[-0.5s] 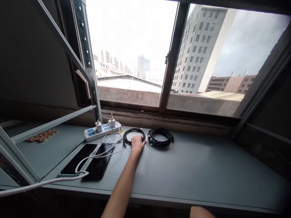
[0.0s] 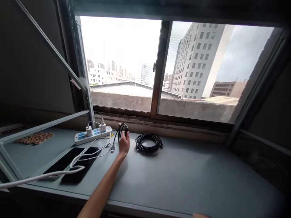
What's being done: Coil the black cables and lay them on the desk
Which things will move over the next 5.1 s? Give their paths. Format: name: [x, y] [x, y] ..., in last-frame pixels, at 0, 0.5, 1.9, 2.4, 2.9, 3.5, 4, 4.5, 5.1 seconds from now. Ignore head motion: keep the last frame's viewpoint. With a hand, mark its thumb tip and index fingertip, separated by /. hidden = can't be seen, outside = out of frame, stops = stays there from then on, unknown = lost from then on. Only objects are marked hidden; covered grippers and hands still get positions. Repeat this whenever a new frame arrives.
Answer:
short black cable: [122, 133] [154, 131] [169, 121] [169, 120] [174, 126] [174, 128] [163, 127] [182, 122] [172, 115]
left hand: [128, 133]/[129, 134] [161, 110]/[156, 119] [129, 101]/[132, 120] [134, 111]/[136, 130] [181, 132]/[170, 141] [165, 120]/[164, 111] [154, 109]/[151, 122] [172, 130]/[170, 138] [161, 114]/[163, 119]

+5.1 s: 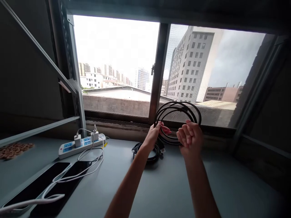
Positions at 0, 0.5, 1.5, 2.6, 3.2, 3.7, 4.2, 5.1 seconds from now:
short black cable: [178, 123] [163, 126] [161, 128] [166, 137] [159, 134] [164, 130] [150, 148] [149, 151]
left hand: [163, 122]/[165, 127] [155, 117]/[154, 116] [145, 108]/[139, 128] [162, 119]/[162, 120] [155, 115]/[149, 112] [156, 127]/[154, 127] [145, 146]/[142, 144] [185, 168]/[180, 160]
right hand: [184, 122]/[192, 140] [172, 120]/[183, 113] [175, 121]/[176, 110] [174, 123]/[174, 119] [163, 129]/[164, 114] [174, 117]/[172, 116] [157, 142]/[158, 141] unknown

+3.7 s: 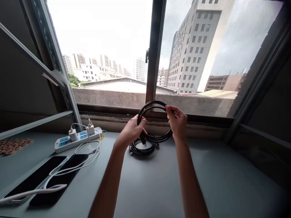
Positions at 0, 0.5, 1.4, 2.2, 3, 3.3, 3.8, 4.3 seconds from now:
short black cable: [155, 121] [145, 138] [144, 142] stops
left hand: [148, 118]/[146, 119] [140, 137]/[137, 135] [173, 159]/[170, 152] [130, 146]/[128, 148] [130, 150]/[129, 153] [129, 150]/[129, 154] [127, 143]/[127, 146] [148, 177]/[145, 177]
right hand: [166, 107]/[165, 107] [152, 132]/[153, 131] unknown

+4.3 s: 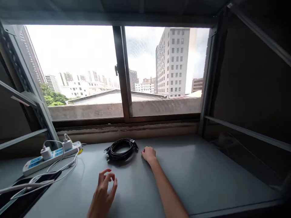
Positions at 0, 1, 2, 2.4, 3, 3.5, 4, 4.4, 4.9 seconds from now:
left hand: [118, 181]/[117, 182] [108, 179]/[109, 183] [122, 188]/[122, 195] [127, 198]/[126, 203] [112, 151]/[112, 154] [106, 155]/[104, 158] [105, 160]/[104, 159] [108, 163]/[106, 163] [107, 163]/[106, 169]
right hand: [142, 152]/[145, 152] [140, 155]/[143, 154] [139, 157]/[143, 156] [139, 157]/[143, 159] [139, 155]/[143, 159] [141, 156]/[144, 160] [140, 156]/[144, 159] [140, 156]/[144, 157] [140, 156]/[144, 156]

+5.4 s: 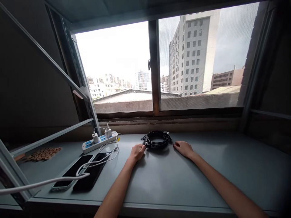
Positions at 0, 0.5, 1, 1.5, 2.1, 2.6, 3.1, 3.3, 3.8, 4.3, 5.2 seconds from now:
short black cable: [157, 138] [157, 138] [157, 138] [156, 137] [140, 138] [131, 139] [132, 140] [132, 139] [129, 128] [163, 164] [165, 170]
thick black cable coil: [157, 142] [157, 142] [157, 142] [157, 142] [141, 142] [131, 143] [132, 144] [130, 142] stops
left hand: [143, 145]/[144, 153] [144, 148]/[142, 150] [140, 146]/[143, 149] [167, 150]/[163, 144] [149, 147]/[145, 147] [140, 141]/[140, 142] [141, 142]/[138, 142] [139, 140]/[138, 142] [123, 134]/[126, 135] [165, 154]/[162, 157] [184, 197]/[173, 188]

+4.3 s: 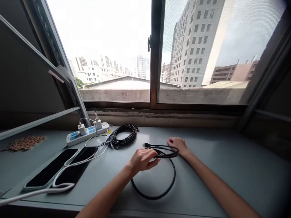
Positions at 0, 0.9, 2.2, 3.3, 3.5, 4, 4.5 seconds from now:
short black cable: [155, 167] [157, 169] [145, 163] [162, 161] [171, 149] [165, 132] [157, 105]
left hand: [158, 157]/[155, 159] [174, 201]/[163, 190] [158, 178]/[154, 181] [156, 150]/[161, 151] [123, 132]/[137, 132] [98, 111]/[111, 116] [115, 101]/[124, 101]
right hand: [167, 141]/[171, 144] [169, 142]/[172, 148] [165, 164]/[165, 171] [201, 202]/[180, 183] [244, 175]/[210, 157] [232, 101]/[209, 86] [173, 94]/[169, 92]

